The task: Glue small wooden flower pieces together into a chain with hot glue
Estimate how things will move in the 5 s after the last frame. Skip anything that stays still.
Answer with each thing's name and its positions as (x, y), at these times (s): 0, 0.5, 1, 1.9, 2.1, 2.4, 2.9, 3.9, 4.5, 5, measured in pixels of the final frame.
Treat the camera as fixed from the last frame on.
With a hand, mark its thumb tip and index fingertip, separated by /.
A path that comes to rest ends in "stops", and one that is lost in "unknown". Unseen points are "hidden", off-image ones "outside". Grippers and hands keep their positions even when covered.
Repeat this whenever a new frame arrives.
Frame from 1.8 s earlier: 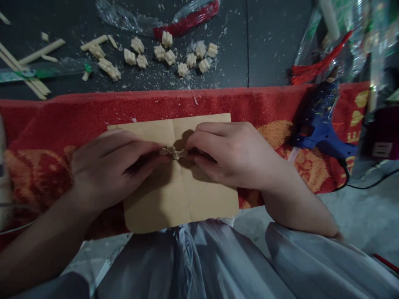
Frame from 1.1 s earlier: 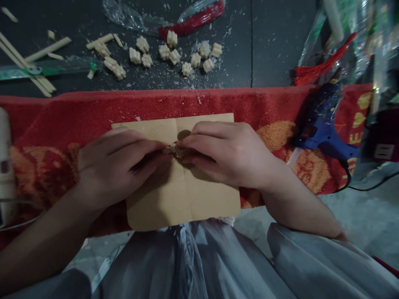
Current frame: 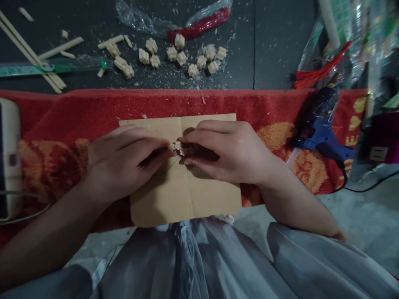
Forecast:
right hand: (186, 156)/(177, 147) (182, 150)/(173, 146) (196, 149)/(193, 153) (198, 144)/(191, 152) (197, 145)/(191, 152) (197, 145)/(190, 152) (196, 146)/(190, 152) (192, 154)/(185, 148) (174, 167)/(170, 144) (164, 166)/(178, 153)

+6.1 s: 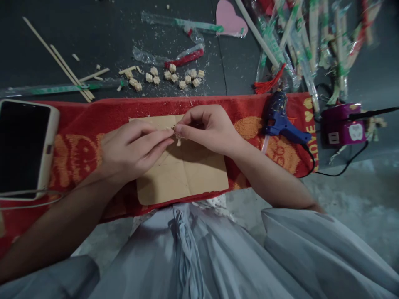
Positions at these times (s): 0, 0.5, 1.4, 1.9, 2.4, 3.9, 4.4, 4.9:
glued wooden flower chain: (173, 131) (172, 132) (172, 138) (173, 137) (173, 148) (173, 135) stops
left hand: (168, 137)/(177, 134) (169, 137)/(167, 123) (165, 138)/(172, 137) (167, 135)/(167, 131) (174, 143)/(171, 148) (163, 138)/(172, 137) (164, 136)/(167, 142) (161, 134)/(166, 136)
right hand: (163, 132)/(177, 136) (160, 131)/(177, 135) (161, 139)/(174, 141) (178, 138)/(170, 135) (182, 146)/(173, 153) (156, 138)/(181, 139) (156, 139)/(180, 140) (160, 132)/(181, 140)

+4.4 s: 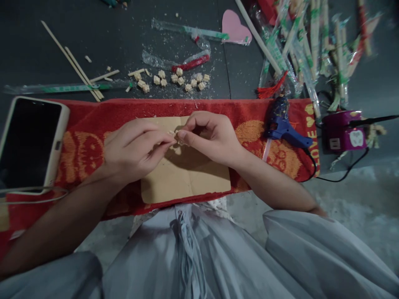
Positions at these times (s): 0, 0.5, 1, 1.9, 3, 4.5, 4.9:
left hand: (169, 136)/(173, 141) (167, 134)/(172, 136) (167, 136)/(170, 138) (168, 138)/(161, 150) (164, 132)/(175, 133) (142, 111)/(143, 99) (168, 132)/(169, 123)
right hand: (163, 137)/(185, 141) (167, 131)/(186, 140) (173, 133)/(183, 138) (171, 135)/(183, 140) (171, 129)/(178, 134) (167, 127)/(180, 138) (171, 128)/(178, 137)

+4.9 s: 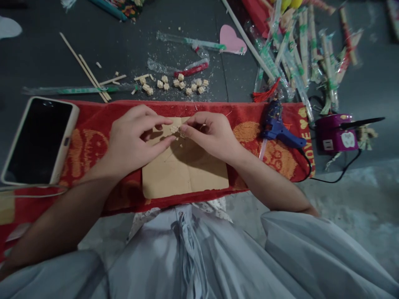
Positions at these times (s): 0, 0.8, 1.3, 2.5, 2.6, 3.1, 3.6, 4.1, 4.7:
glued wooden flower chain: (176, 130) (178, 141) (179, 142) (182, 140) (182, 140) (180, 141) (179, 139) (178, 139) (177, 136)
left hand: (170, 130)/(171, 123) (173, 135)/(173, 138) (173, 139)/(174, 142) (169, 137)/(174, 138) (170, 137)/(173, 137) (173, 137)/(173, 138) (169, 140)/(170, 144) (167, 146)/(166, 151) (158, 132)/(164, 127)
right hand: (173, 126)/(179, 136) (193, 143)/(190, 144) (191, 141)/(190, 146) (194, 136)/(190, 146) (195, 134)/(189, 144) (195, 137)/(185, 144) (194, 139)/(185, 143) (194, 140)/(185, 143) (190, 139)/(183, 140)

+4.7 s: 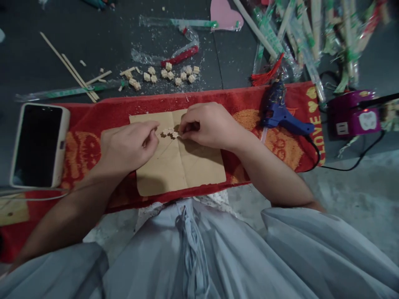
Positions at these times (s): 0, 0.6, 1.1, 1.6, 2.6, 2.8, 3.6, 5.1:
left hand: (150, 129)/(158, 124) (145, 126)/(150, 122) (144, 126)/(151, 122) (165, 137)/(165, 131) (163, 136)/(164, 137) (162, 137)/(165, 136) (158, 139)/(164, 138) (164, 137)/(164, 137)
right hand: (184, 134)/(178, 135) (185, 135)/(178, 134) (186, 136)/(178, 134) (186, 135)/(179, 135) (186, 137)/(186, 143) (185, 137)/(186, 143) (187, 136)/(181, 140) (187, 136)/(182, 140)

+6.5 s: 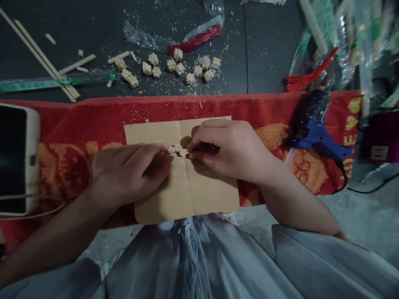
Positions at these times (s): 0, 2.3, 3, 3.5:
glued wooden flower chain: (178, 150) (178, 152) (177, 149) (173, 143)
right hand: (194, 149)/(189, 152) (197, 145)/(197, 160) (194, 149)/(190, 154) (195, 144)/(189, 144)

